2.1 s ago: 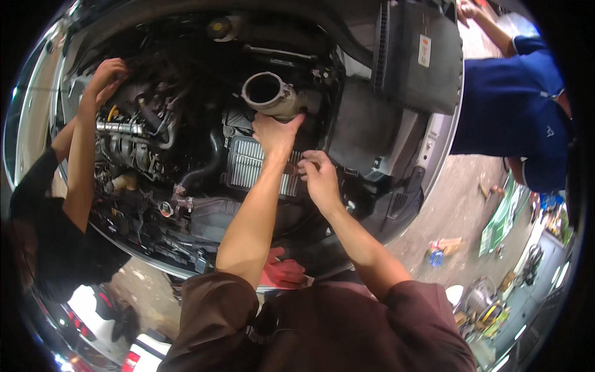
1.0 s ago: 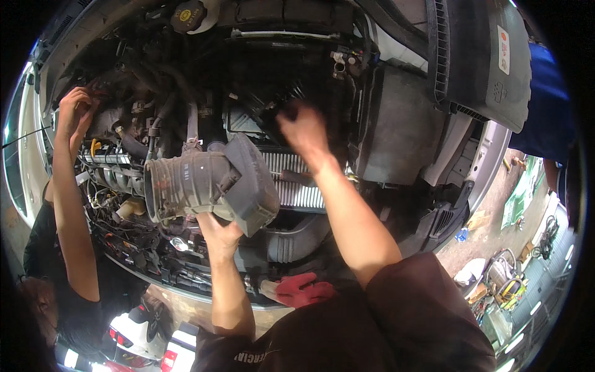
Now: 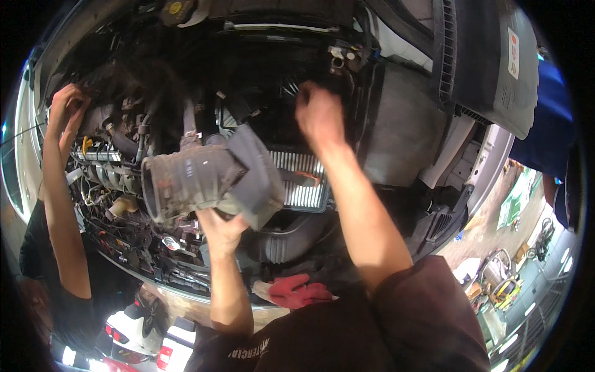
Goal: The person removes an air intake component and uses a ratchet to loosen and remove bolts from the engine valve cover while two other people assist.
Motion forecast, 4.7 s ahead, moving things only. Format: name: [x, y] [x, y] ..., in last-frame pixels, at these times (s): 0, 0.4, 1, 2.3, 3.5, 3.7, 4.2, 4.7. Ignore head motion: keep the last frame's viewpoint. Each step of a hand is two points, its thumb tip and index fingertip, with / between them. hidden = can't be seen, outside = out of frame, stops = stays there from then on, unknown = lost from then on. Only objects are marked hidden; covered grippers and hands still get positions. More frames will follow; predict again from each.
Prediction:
grey ribbed air intake duct: [214, 180] [236, 168] [259, 136] [282, 124] stops
left hand: [248, 213]/[206, 169] [278, 191]/[251, 164] [305, 150]/[272, 126] [201, 192]/[207, 186] [185, 161]/[184, 161] [188, 158]/[189, 158] [184, 163]/[188, 163] [183, 163]/[184, 166]
right hand: [300, 97]/[298, 92] [303, 76]/[300, 69] [351, 169]/[353, 160] [356, 163]/[353, 153] [386, 125]/[387, 121] stops

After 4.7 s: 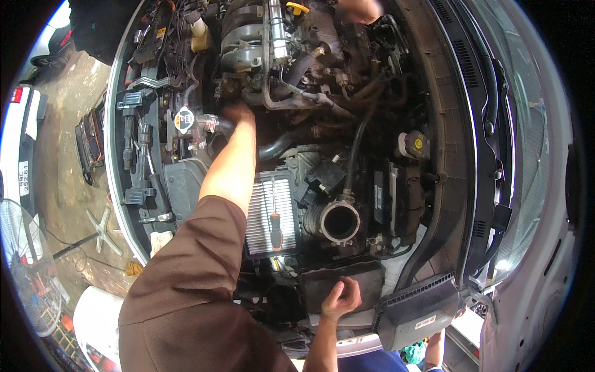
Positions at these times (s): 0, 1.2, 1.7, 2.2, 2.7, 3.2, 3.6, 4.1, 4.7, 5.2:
left hand: [233, 93]/[229, 93] [232, 97]/[230, 90] [247, 102]/[239, 100] [248, 96]/[242, 98] [247, 95]/[247, 98] [252, 93]/[244, 97] [247, 92]/[248, 96] [245, 95]/[244, 93] [241, 92]/[236, 87] [238, 92]/[233, 86]

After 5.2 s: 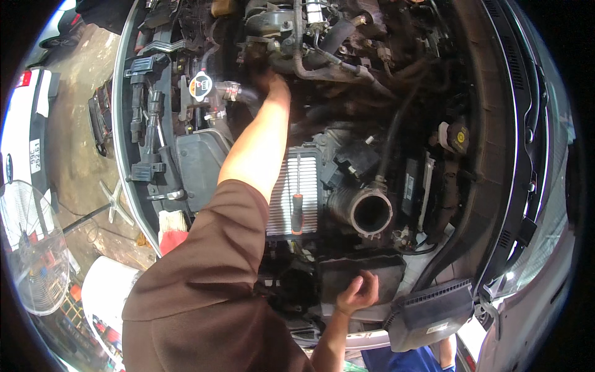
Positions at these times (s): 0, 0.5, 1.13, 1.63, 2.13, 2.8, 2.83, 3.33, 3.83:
left hand: [263, 60]/[257, 54] [261, 59]/[257, 55] [263, 69]/[258, 69] [320, 153]/[329, 142] [117, 206]/[124, 198] [154, 108]/[153, 97] [153, 106]/[154, 98] [151, 100]/[157, 94] [147, 101]/[151, 96]
right hand: [360, 276]/[360, 273] [360, 275]/[361, 272] [363, 273]/[364, 270] [375, 255]/[375, 253] [274, 249]/[280, 242] [154, 147]/[166, 136] [156, 146]/[168, 134] [159, 141]/[160, 127] [159, 139]/[165, 130]

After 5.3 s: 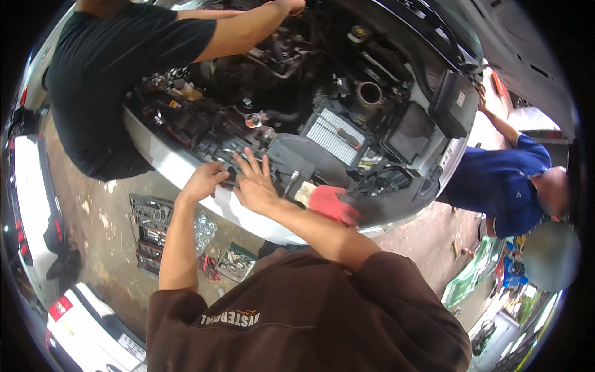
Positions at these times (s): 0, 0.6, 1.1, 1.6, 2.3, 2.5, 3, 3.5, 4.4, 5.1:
small silver wrench: hidden [285, 165] [303, 128] hidden hidden hidden hidden hidden hidden hidden
left hand: [227, 175]/[224, 179] [264, 157]/[260, 158] [299, 124]/[306, 123] [260, 102]/[257, 106] [260, 99]/[252, 102] [257, 93]/[250, 102] [252, 92]/[247, 103] [261, 101]/[249, 107] [245, 109]/[247, 112] [248, 107]/[251, 112]
right hand: [239, 190]/[240, 179] [286, 177]/[287, 170] [395, 114]/[396, 116] [398, 116]/[400, 119] stops

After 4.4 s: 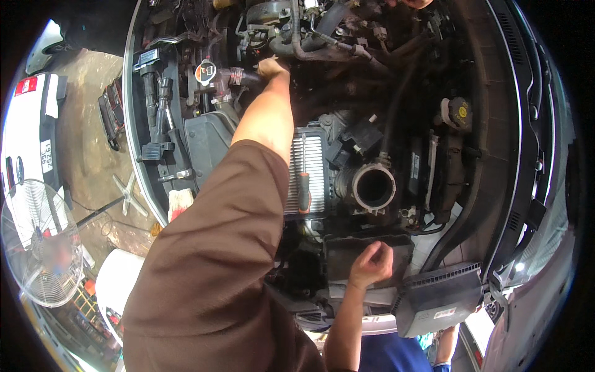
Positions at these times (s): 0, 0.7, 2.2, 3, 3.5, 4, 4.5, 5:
left hand: [275, 55]/[273, 60] [274, 56]/[272, 63] [284, 60]/[279, 64] [283, 52]/[274, 59] [275, 56]/[270, 61] [269, 54]/[265, 60] [279, 58]/[281, 61] [149, 94]/[151, 103]
right hand: [380, 242]/[377, 244] [379, 241]/[376, 244] [381, 241]/[379, 245] [382, 241]/[379, 246] [379, 242]/[376, 245] [377, 244]/[373, 246] [381, 242]/[379, 244] [385, 231]/[386, 234]

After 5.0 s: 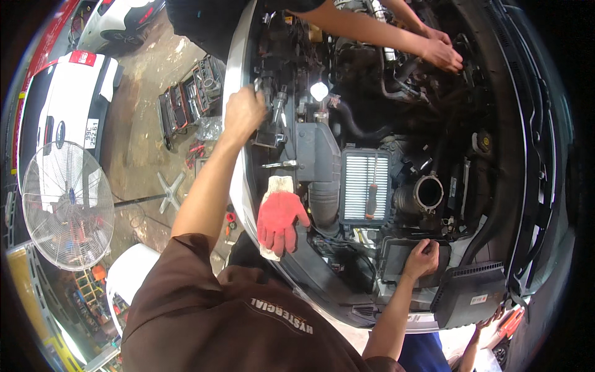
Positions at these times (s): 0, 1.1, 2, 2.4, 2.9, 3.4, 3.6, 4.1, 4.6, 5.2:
left hand: [266, 94]/[263, 102] [331, 88]/[326, 88] [326, 92]/[324, 90] [328, 89]/[329, 84] [329, 90]/[329, 84] [327, 87]/[330, 81] [327, 87]/[330, 81] [331, 85]/[333, 82] stops
right hand: [428, 239]/[428, 243] [423, 248]/[421, 251] stops

